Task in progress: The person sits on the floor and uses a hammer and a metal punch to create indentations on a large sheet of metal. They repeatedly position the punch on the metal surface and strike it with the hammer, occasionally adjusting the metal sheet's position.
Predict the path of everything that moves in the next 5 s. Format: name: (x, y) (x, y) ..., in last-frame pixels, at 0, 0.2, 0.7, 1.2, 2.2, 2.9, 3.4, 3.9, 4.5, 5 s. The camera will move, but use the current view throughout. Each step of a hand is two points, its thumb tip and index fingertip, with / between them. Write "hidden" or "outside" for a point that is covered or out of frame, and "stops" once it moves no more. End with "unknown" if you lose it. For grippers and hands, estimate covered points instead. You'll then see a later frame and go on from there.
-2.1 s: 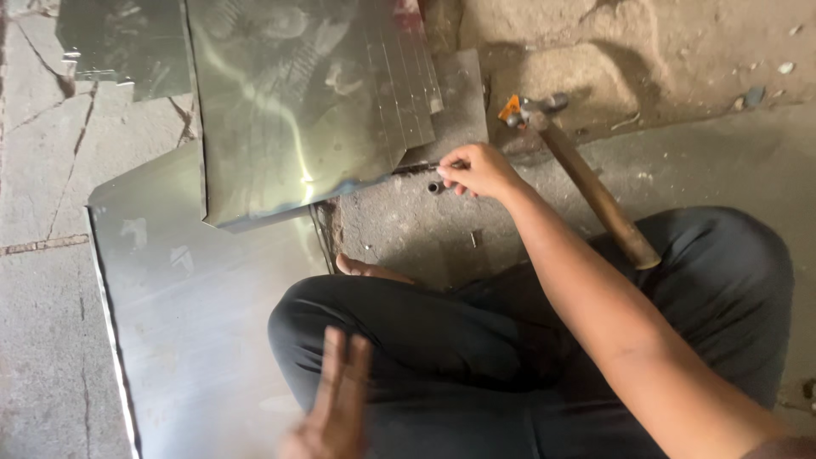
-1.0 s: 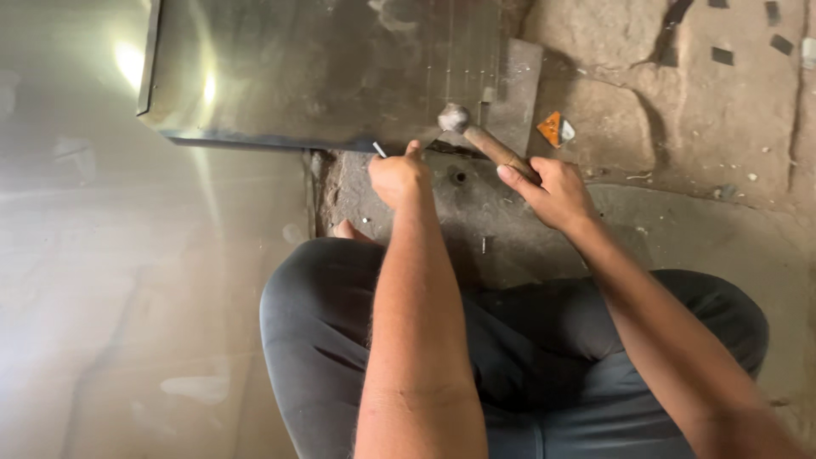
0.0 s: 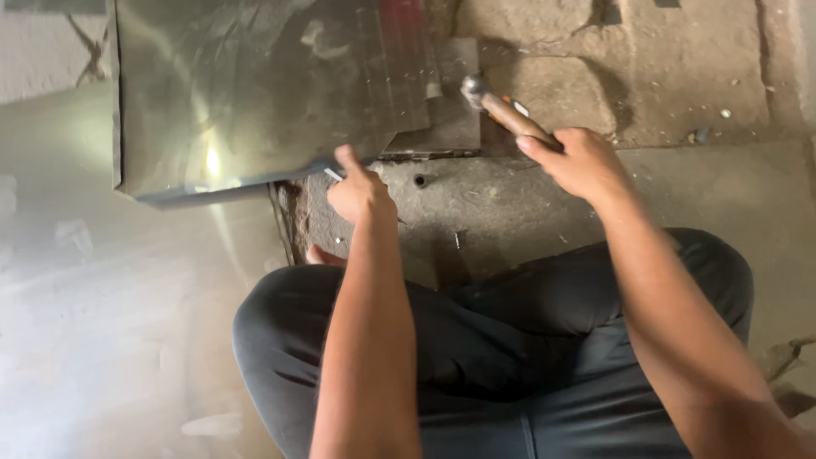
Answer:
wooden-handled ball-peen hammer: (525, 126) (586, 180) (610, 208) (610, 208) (610, 208) (610, 208) (610, 208) (610, 208) (610, 208) (554, 183)
smudged metal sheet with scribed lines: (268, 77) (323, 36) (323, 36) (323, 36) (323, 36) (305, 67) (299, 71) (284, 77) (291, 59) (287, 70)
thin pointed metal punch: (335, 176) (399, 144) (492, 167) (379, 139) (399, 161) (394, 166) (397, 169) (400, 170) (383, 120) (356, 131)
left hand: (345, 146)/(367, 173) (409, 131)/(403, 116) (471, 189)/(464, 158) (400, 166)/(401, 173) (405, 175)/(410, 185) (396, 181)/(406, 192) (400, 182)/(410, 193) (403, 182)/(412, 194) (388, 139)/(395, 142) (376, 186)/(348, 161)
right hand: (521, 146)/(548, 163) (528, 151)/(540, 132) (499, 142)/(490, 142) (426, 166)/(423, 159) (410, 146)/(410, 142) (410, 148)/(412, 144) (401, 155)/(416, 149) (399, 154)/(415, 146) (501, 156)/(515, 142) (556, 183)/(527, 192)

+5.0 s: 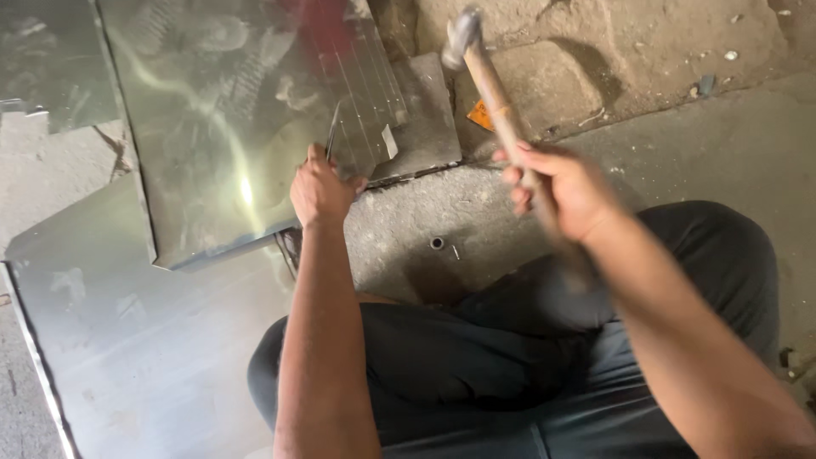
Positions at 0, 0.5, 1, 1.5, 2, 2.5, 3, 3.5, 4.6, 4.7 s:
wooden-handled ball-peen hammer: (516, 150) (464, 187) (452, 164) (438, 165) (444, 139) (441, 122) (455, 139) (459, 128) (458, 116) (462, 116)
smudged metal sheet with scribed lines: (249, 99) (225, 97) (225, 99) (226, 89) (225, 101) (233, 113) (232, 112) (229, 108) (232, 108) (226, 116)
thin pointed metal punch: (331, 138) (324, 124) (327, 118) (328, 117) (336, 117) (333, 102) stops
left hand: (364, 186)/(332, 168) (367, 169)/(309, 114) (368, 165)/(313, 112) (371, 163)/(315, 110) (371, 160)/(318, 101) (368, 163)/(318, 100) (363, 158)/(315, 97) (366, 153)/(316, 91) (371, 154)/(323, 94) (368, 158)/(322, 102)
right hand: (527, 148)/(503, 162) (478, 153)/(461, 202) (454, 148)/(448, 195) (431, 146)/(443, 195) (434, 133)/(455, 178) (439, 140)/(474, 171) (451, 148)/(481, 160) (453, 137)/(479, 163) (455, 126)/(479, 157) (457, 137)/(485, 166)

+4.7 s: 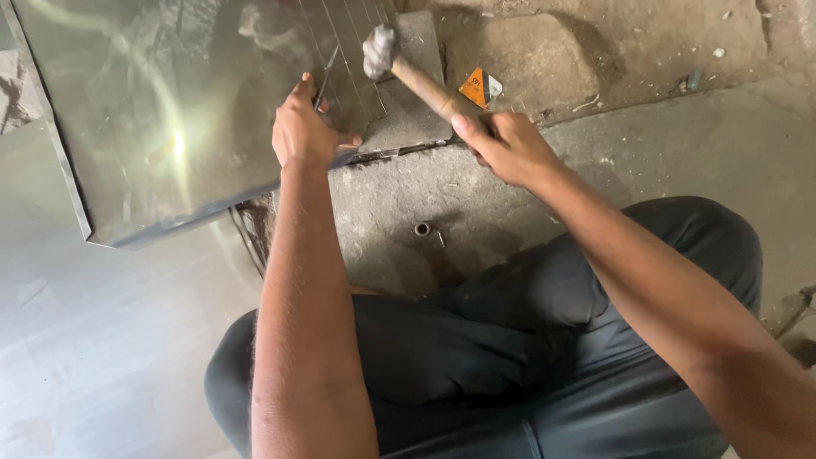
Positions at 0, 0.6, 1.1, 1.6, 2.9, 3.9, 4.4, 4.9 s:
wooden-handled ball-peen hammer: (456, 111) (456, 136) (421, 105) (614, 171) stops
smudged metal sheet with scribed lines: (198, 83) (208, 93) (194, 68) (205, 29) (150, 131) (249, 139) outside outside
thin pointed metal punch: (324, 82) (326, 92) (326, 72) (396, 153) (139, 408) (315, 399) (84, 243) (58, 150)
left hand: (355, 147)/(307, 81) (355, 143)/(305, 74) (355, 137)/(304, 66) (428, 177)/(390, 165) (120, 332)/(156, 340) (266, 355)/(283, 366) outside/(14, 185) (35, 81)/(74, 84)
right hand: (459, 131)/(481, 164) (463, 145)/(487, 170) (427, 111)/(458, 145) (496, 165)/(494, 102) (471, 86)/(410, 141) outside (374, 24)/(381, 3) (243, 159)/(233, 138)

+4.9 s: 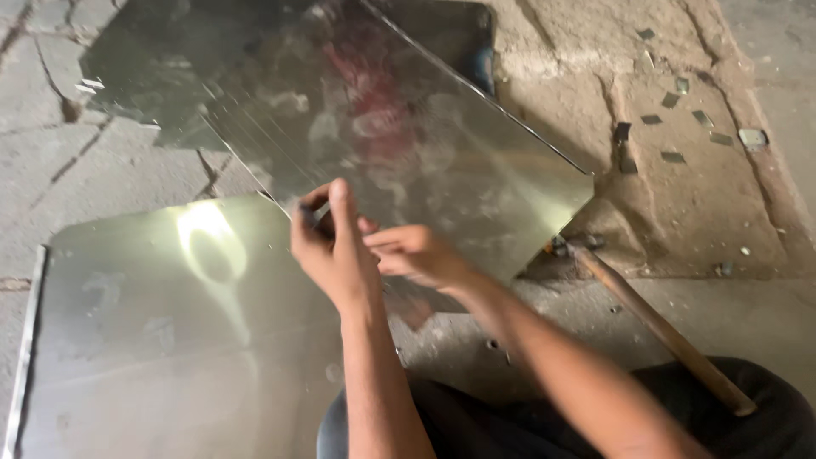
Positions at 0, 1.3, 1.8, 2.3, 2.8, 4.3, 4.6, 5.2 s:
smudged metal sheet with scribed lines: (402, 140) (487, 160) (506, 164) (501, 166) (501, 166) (492, 182) stops
thin pointed metal punch: (319, 223) (350, 261) (405, 236) (478, 280) (420, 241) (417, 269) (416, 268) (417, 277)
left hand: (341, 185)/(342, 190) (389, 257)/(364, 269) (422, 228)/(411, 221) (484, 308)/(490, 292) (443, 268)/(431, 278) (418, 247)/(400, 244) (415, 246)/(395, 247) (411, 246)/(403, 243)
right hand: (375, 258)/(363, 243) (557, 215)/(561, 210) (537, 241)/(538, 242) (482, 256)/(472, 267) (419, 223)/(416, 210) (416, 271)/(404, 230) stops

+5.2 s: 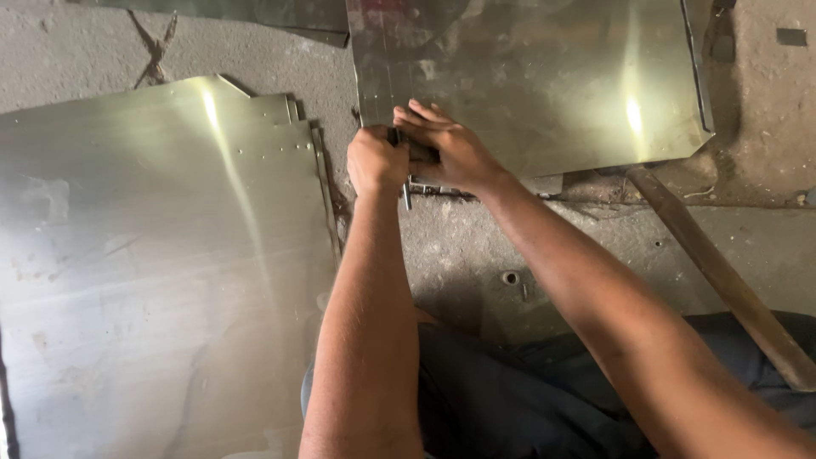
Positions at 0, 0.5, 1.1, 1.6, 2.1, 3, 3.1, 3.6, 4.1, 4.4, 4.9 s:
wooden-handled ball-peen hammer: (709, 261) (709, 261) (762, 292) (610, 363) (499, 288) (493, 258) (502, 250) (547, 245) (584, 218) (550, 211) (546, 210)
smudged metal sheet with scribed lines: (523, 61) (527, 37) (530, 11) (560, 70) (567, 75) (578, 88) (573, 72) (564, 72) (573, 91) (579, 95) (568, 97)
thin pointed metal punch: (405, 185) (402, 167) (354, 84) (398, 79) (403, 72) (405, 63) (404, 58) (400, 69) (390, 71) (383, 61) (382, 64)
left hand: (402, 144)/(394, 139) (401, 151)/(379, 146) (374, 88)/(350, 99) (433, 128)/(386, 107) (446, 115)/(407, 104) (441, 116)/(401, 106) (441, 107)/(405, 98) (440, 112)/(403, 106) (430, 110)/(387, 92) (426, 105)/(392, 86) (425, 102)/(386, 82)
right hand: (400, 175)/(394, 121) (403, 174)/(405, 111) (689, 277)/(705, 265) (535, 339)/(544, 307) (470, 274)/(488, 247) (480, 240)/(473, 243) (480, 228)/(477, 231) (533, 201)/(521, 220) (561, 207)/(560, 226) (529, 198)/(530, 227) (533, 203)/(535, 228)

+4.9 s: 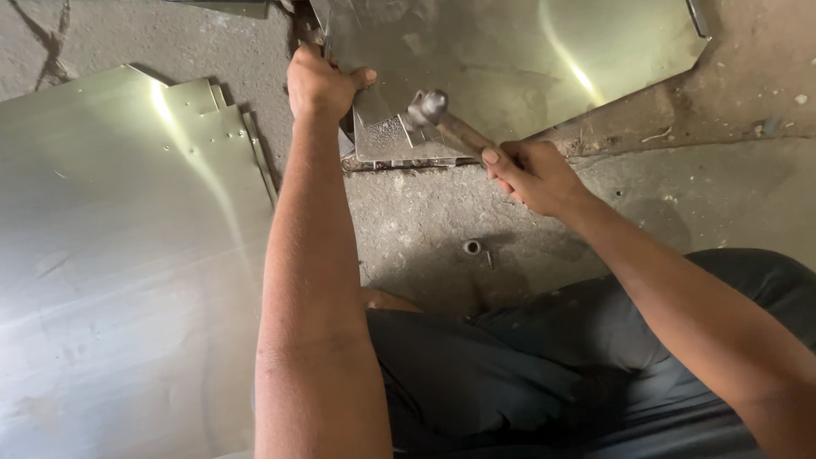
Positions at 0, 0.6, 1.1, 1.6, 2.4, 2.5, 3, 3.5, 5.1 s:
wooden-handled ball-peen hammer: (495, 156) (484, 145) (472, 135) (489, 144) (533, 117) (613, 157) (668, 234) stops
smudged metal sheet with scribed lines: (510, 48) (512, 36) (503, 40) (503, 35) (497, 30) (496, 31) outside (558, 20) outside
thin pointed metal punch: (325, 45) (331, 42) (322, 34) (319, 35) (315, 38) (343, 73) (466, 230) (493, 185) (457, 84)
left hand: (375, 76)/(334, 63) (378, 74)/(331, 61) (367, 68)/(329, 64) (370, 67)/(327, 57) (366, 76)/(327, 68) (368, 80)/(320, 72) (474, 245)/(462, 245) (494, 162)/(486, 166) (488, 66)/(500, 86)
right hand: (488, 156)/(499, 184) (478, 133)/(488, 172) (471, 132)/(482, 171) (480, 150)/(494, 182) (520, 116)/(539, 152) (594, 163)/(627, 192) (527, 255)/(519, 207) (504, 226)/(501, 237) unknown

